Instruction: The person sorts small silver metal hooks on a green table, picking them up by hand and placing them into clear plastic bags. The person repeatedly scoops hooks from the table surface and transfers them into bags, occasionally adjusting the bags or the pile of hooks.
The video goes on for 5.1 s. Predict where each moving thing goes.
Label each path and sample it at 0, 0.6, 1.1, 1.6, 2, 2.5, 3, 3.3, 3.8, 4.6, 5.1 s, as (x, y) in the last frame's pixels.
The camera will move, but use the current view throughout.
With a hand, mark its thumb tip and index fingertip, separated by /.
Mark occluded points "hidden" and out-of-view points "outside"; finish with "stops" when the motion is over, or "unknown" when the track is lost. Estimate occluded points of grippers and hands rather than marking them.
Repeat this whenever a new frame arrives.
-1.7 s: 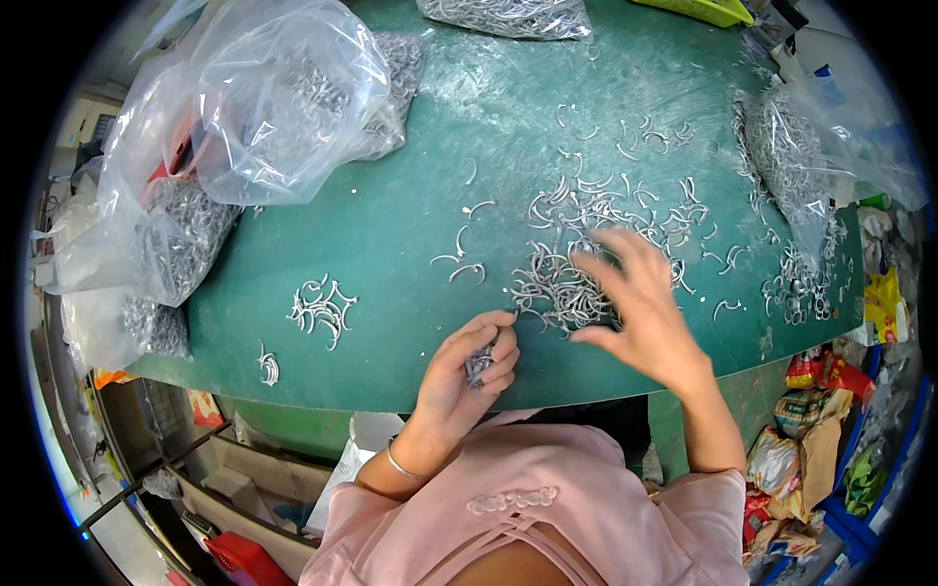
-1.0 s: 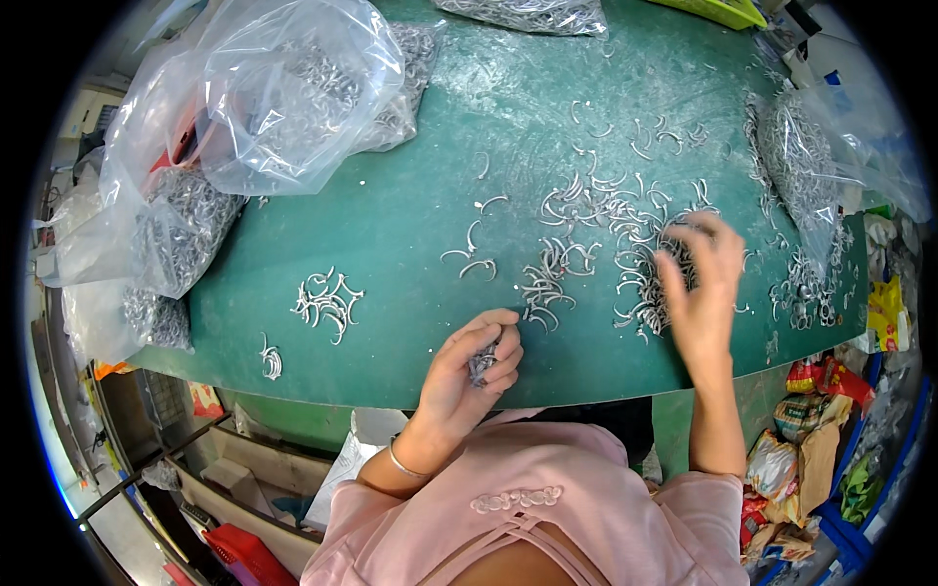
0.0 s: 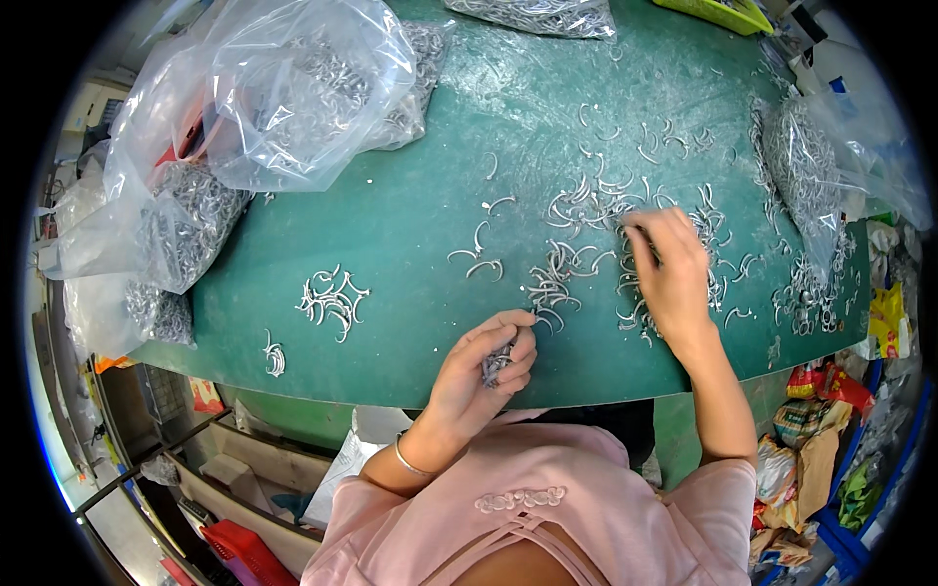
handful of short silver hooks: (495, 365) (490, 364) (496, 369) (500, 368) (483, 370) (444, 364) (421, 366) (420, 377) (353, 390) (382, 384) (397, 385)
single silver hook: hidden (655, 227) (631, 231) (597, 238) (479, 260) hidden hidden hidden hidden hidden hidden
left hand: (506, 327)/(530, 318) (502, 327)/(523, 317) (510, 330)/(533, 321) (502, 336)/(526, 319) (480, 341)/(504, 325) (434, 336)/(457, 318) (410, 336)/(435, 315) (402, 348)/(419, 320) (306, 374)/(323, 327) (317, 358)/(368, 305) (363, 353)/(387, 346)
right hand: (633, 235)/(634, 226) (663, 221)/(656, 217) (650, 249)/(636, 244) (603, 267)/(579, 221) (471, 262)/(468, 278) (167, 192)/(177, 186) (148, 218)/(142, 211) (123, 182)/(119, 183) (362, 288)/(341, 279) (401, 372)/(376, 360) (388, 362)/(373, 364)

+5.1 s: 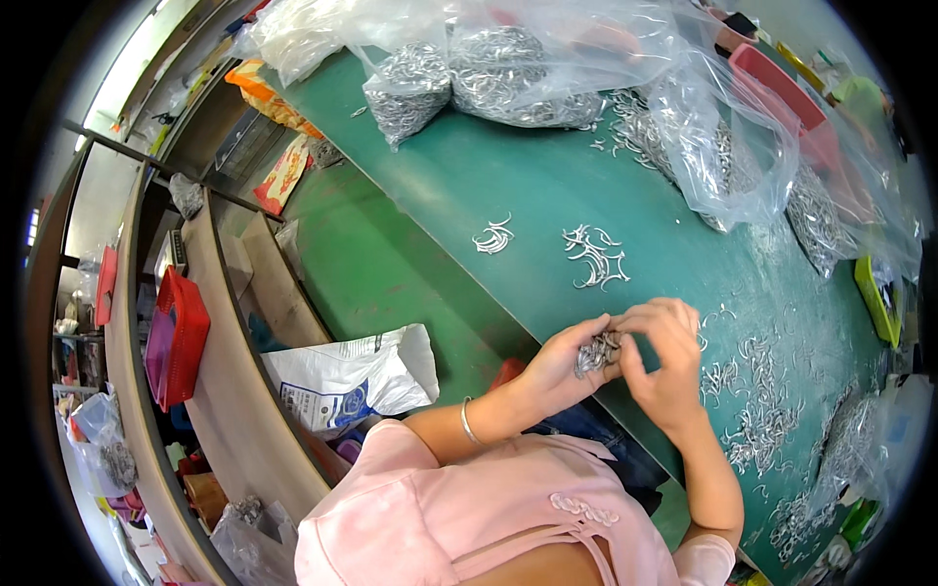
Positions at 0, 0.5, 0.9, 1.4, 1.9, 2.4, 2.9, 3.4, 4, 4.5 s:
handful of short silver hooks: (596, 353) (564, 349) (581, 325) (632, 320) (623, 310) hidden hidden hidden hidden hidden
single short silver hook: hidden (649, 246) (649, 255) (649, 255) (649, 255) (649, 255) (649, 255) (649, 255) (649, 255) (654, 268)
left hand: (594, 310)/(623, 323) (573, 313)/(593, 326) (571, 287)/(613, 283) (610, 261)/(675, 273) (636, 272)/(649, 279) (631, 246)/(632, 269) (603, 219)/(603, 242) (344, 15)/(362, 5) (561, 253)/(570, 212) (575, 277)/(589, 244)
right hand: (629, 334)/(628, 326) (655, 253)/(661, 248) (664, 351)/(670, 333) (676, 384)/(680, 366) (677, 408)/(681, 382) (673, 422)/(678, 397) (672, 441)/(677, 416) (679, 432)/(677, 405) (656, 315)/(670, 270) (658, 269)/(661, 263)

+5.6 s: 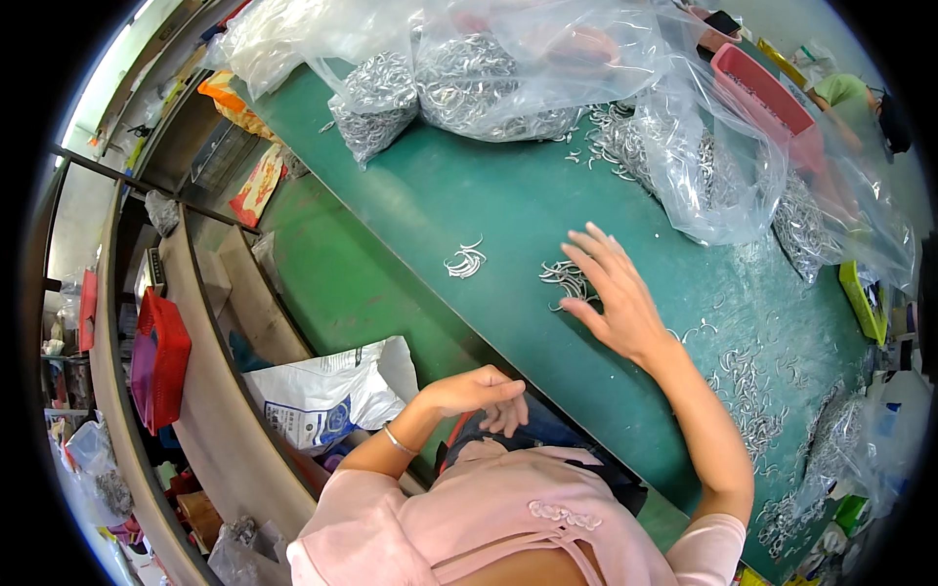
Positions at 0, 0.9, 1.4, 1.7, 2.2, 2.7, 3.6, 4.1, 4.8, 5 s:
small bunch of long silver hooks: (567, 281) (538, 405) (540, 434) (588, 433) (604, 426) (596, 398) (602, 402) (565, 375) (555, 316) (597, 308)
left hand: (521, 380)/(527, 411) (545, 355)/(573, 392) (550, 398)/(593, 414) (591, 367)/(648, 388) (601, 353)/(662, 361) (605, 342)/(644, 320) (596, 326)/(653, 312) (578, 314)/(578, 326) (535, 234)/(584, 213) (566, 237)/(611, 226)
right hand: (563, 304)/(568, 254) (562, 399)/(549, 373) (604, 428)/(604, 405) (615, 446)/(625, 411) (651, 447)/(667, 405) (651, 430)/(660, 403) (639, 389)/(652, 377) (645, 401)/(646, 390) (639, 415)/(638, 406) (643, 421)/(642, 410)

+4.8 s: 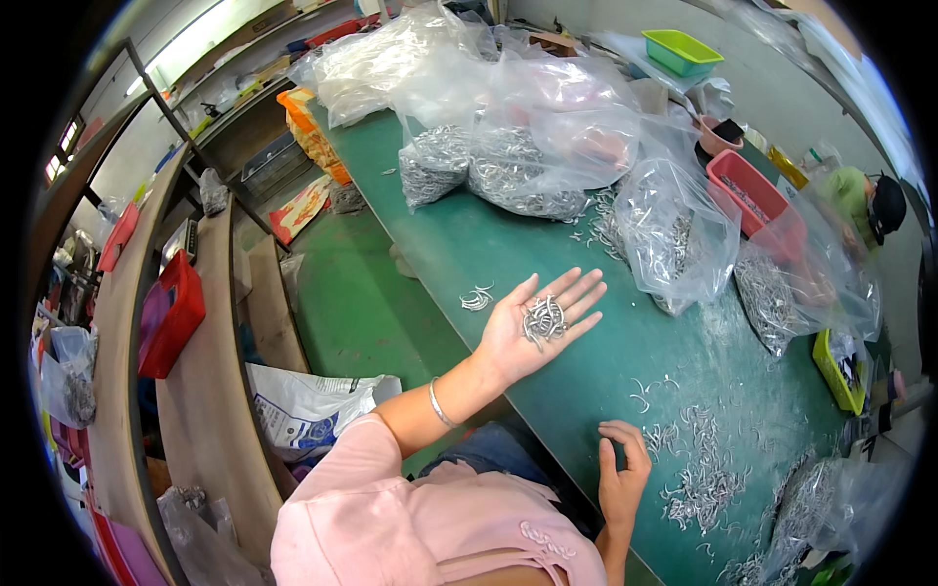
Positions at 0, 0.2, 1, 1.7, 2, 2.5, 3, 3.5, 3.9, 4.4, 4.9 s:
small bunch of long silver hooks: (544, 319) (566, 321) hidden hidden hidden hidden hidden hidden hidden hidden hidden
large loose pile of silver hooks: (701, 473) (701, 473) (701, 473) (701, 473) (695, 465) (675, 446) stops
left hand: (541, 275)/(578, 265) (563, 283)/(597, 279) unknown
right hand: (605, 441)/(605, 433) (608, 447)/(608, 437) (702, 575)/(708, 571) (698, 550)/(723, 543) (664, 495)/(717, 481) (750, 435)/(771, 425) (749, 402)/(766, 388) (753, 363)/(791, 357) (827, 264)/(817, 274) (835, 269)/(827, 273) (760, 384)/(763, 378)

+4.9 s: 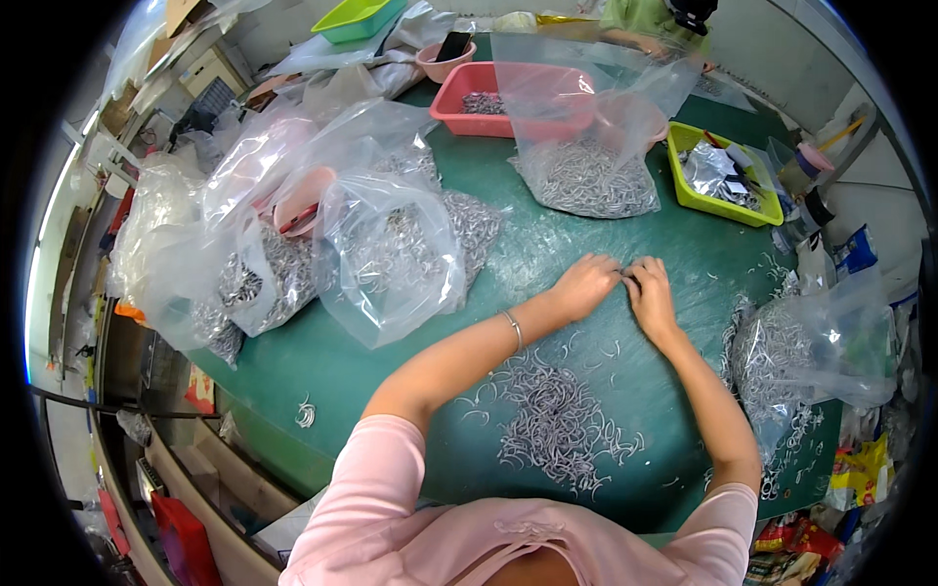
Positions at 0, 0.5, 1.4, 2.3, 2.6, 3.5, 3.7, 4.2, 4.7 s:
clear plastic bag of silver hooks: (589, 144) (589, 144) (589, 144) (589, 144) (609, 143) (592, 143) (593, 147) (589, 168) (589, 168)
small cluster of silver hooks: hidden hidden hidden hidden hidden (483, 155) (483, 155) (533, 148) (522, 146)
left hand: (609, 286)/(616, 277) (547, 280)/(566, 284) (479, 368)/(491, 356) (463, 346)/(473, 334) (452, 344)/(461, 340) (465, 354)/(472, 344) (461, 351)/(469, 349) (467, 350)/(475, 341) (462, 350)/(470, 348)
right hand: (629, 279)/(629, 271) (559, 287)/(557, 281) (445, 184)/(442, 178) (521, 233)/(515, 221) (528, 164)/(532, 161) (536, 174)/(536, 158) (548, 187)/(548, 171) (563, 148)/(587, 141) (554, 146)/(597, 142)

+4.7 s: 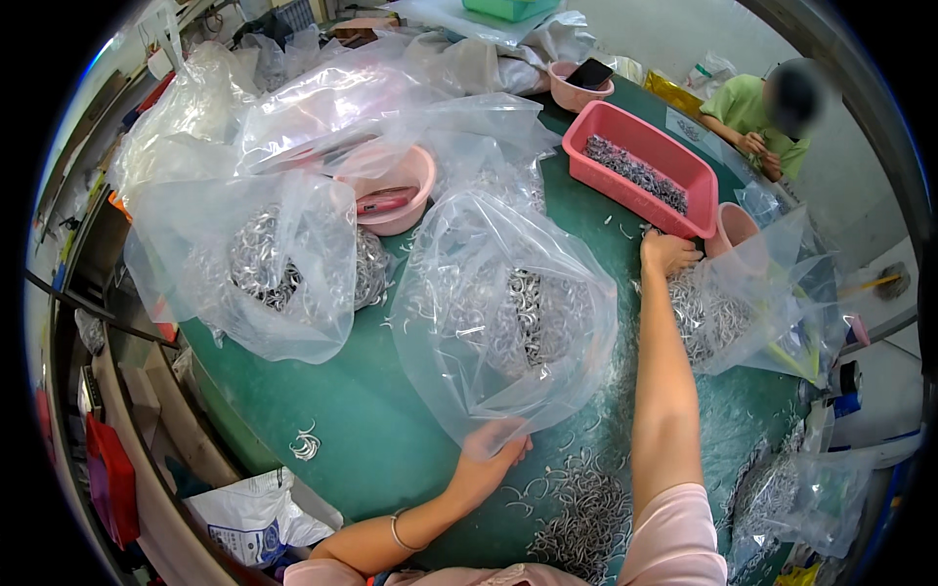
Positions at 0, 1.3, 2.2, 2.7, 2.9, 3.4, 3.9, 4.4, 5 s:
small cluster of silver hooks: (646, 231) (632, 228) (618, 227) (616, 240) (608, 253) (633, 336) hidden hidden hidden
left hand: (525, 436)/(531, 434) (524, 438)/(533, 429) (519, 438)/(527, 431) (520, 437)/(528, 430) (521, 436)/(527, 428) (521, 429)/(529, 420) (518, 424)/(526, 413) (488, 452)/(498, 437) (505, 534)/(523, 509)
right hand: (653, 230)/(693, 244) (636, 226)/(679, 238) (600, 221)/(615, 208) (593, 235)/(608, 211) (588, 249)/(588, 231) (614, 332)/(614, 320) (580, 464)/(582, 434) (568, 482)/(578, 444) (609, 533)/(615, 513)

